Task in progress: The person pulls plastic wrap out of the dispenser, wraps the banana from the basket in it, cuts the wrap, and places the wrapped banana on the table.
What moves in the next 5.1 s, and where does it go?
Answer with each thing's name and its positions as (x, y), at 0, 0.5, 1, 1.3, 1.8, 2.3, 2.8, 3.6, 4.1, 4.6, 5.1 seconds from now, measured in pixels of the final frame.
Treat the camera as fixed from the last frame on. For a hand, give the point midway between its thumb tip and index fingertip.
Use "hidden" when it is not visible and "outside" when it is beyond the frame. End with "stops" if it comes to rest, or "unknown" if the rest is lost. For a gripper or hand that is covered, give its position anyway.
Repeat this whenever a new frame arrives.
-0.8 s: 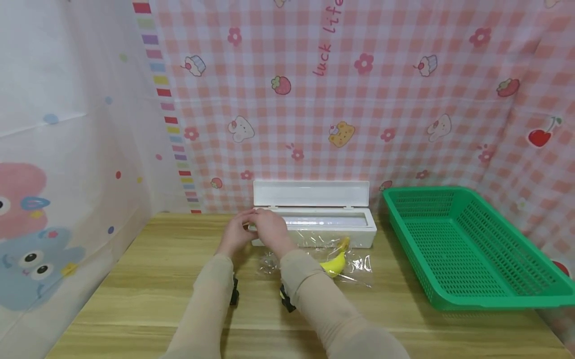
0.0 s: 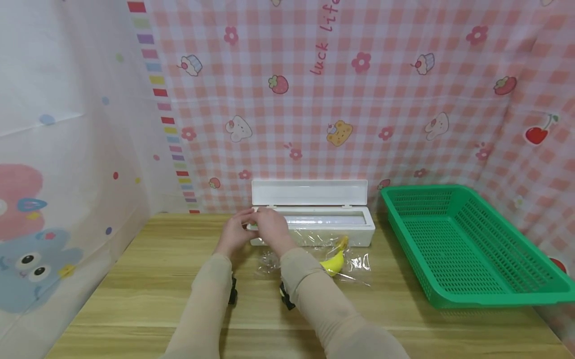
right hand: (256, 225) (256, 223) (258, 223) (260, 223) (268, 222) (273, 222) (276, 222) (283, 223) (287, 223) (293, 223) (298, 223)

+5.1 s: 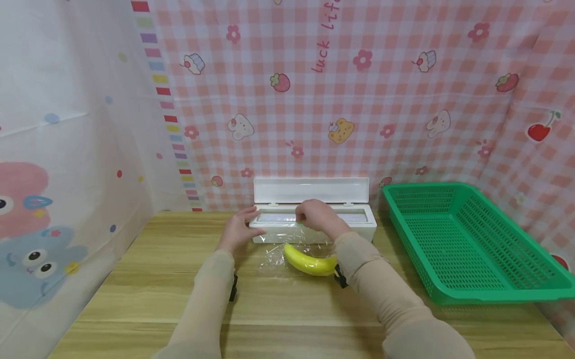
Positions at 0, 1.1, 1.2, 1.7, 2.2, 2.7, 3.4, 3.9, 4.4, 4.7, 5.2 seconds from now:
small green slide cutter: hidden hidden hidden hidden (312, 224) (315, 223) (320, 223) (328, 223) (333, 223) (337, 223) (342, 223)
right hand: (300, 221) (309, 221) (309, 221) (311, 220) (313, 219) (314, 220) (323, 218) (328, 218) (333, 219) (336, 219) (340, 219)

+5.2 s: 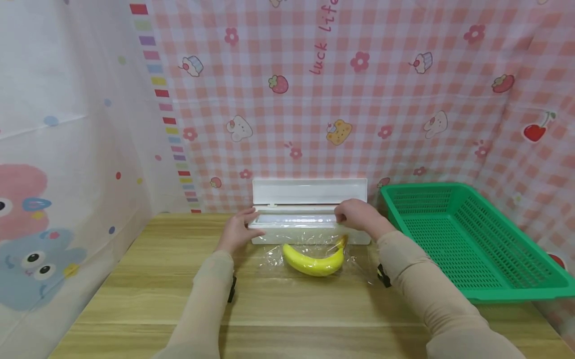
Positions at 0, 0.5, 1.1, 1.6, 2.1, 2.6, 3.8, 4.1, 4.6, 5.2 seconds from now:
right hand: (339, 219) (341, 219) (356, 218) (358, 217) (361, 217) (363, 216) (368, 217) (361, 223) (350, 221) (333, 237)

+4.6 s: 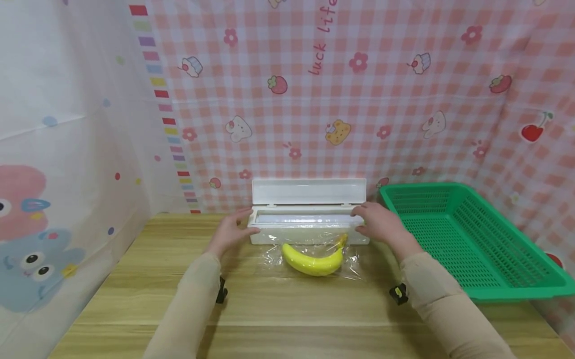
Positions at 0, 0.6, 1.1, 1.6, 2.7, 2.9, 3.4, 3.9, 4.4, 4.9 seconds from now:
left hand: (258, 218) (287, 235) (301, 254) (302, 258) (299, 266) (298, 262) (274, 236) (256, 234) (259, 238) (264, 237)
right hand: (349, 221) (332, 237) (324, 255) (324, 260) (323, 269) (323, 267) (331, 243) (348, 233) (352, 240) (345, 243)

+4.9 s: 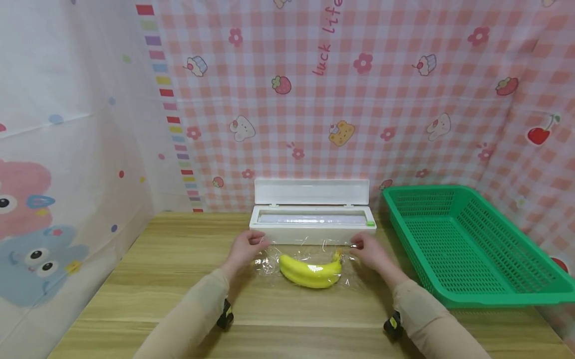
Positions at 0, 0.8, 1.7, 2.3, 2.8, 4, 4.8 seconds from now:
left hand: (266, 237) (268, 231) (262, 229) (261, 242) (262, 257) (253, 255) (291, 253)
right hand: (348, 244) (345, 243) (351, 243) (354, 246) (357, 248) (350, 246) (323, 260)

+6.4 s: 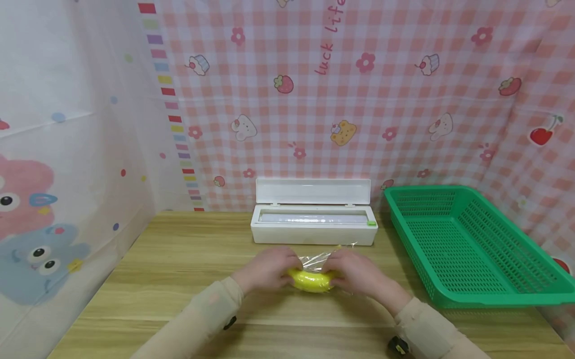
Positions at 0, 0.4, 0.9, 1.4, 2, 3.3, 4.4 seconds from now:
clear plastic wrap sheet: (314, 269) (314, 270) (314, 262) (315, 258) (310, 274) (308, 277) (304, 281)
left hand: (295, 272) (297, 275) (295, 269) (298, 270) (307, 266) (302, 256) (301, 241)
right hand: (324, 275) (325, 276) (323, 268) (320, 264) (322, 263) (324, 255) (311, 243)

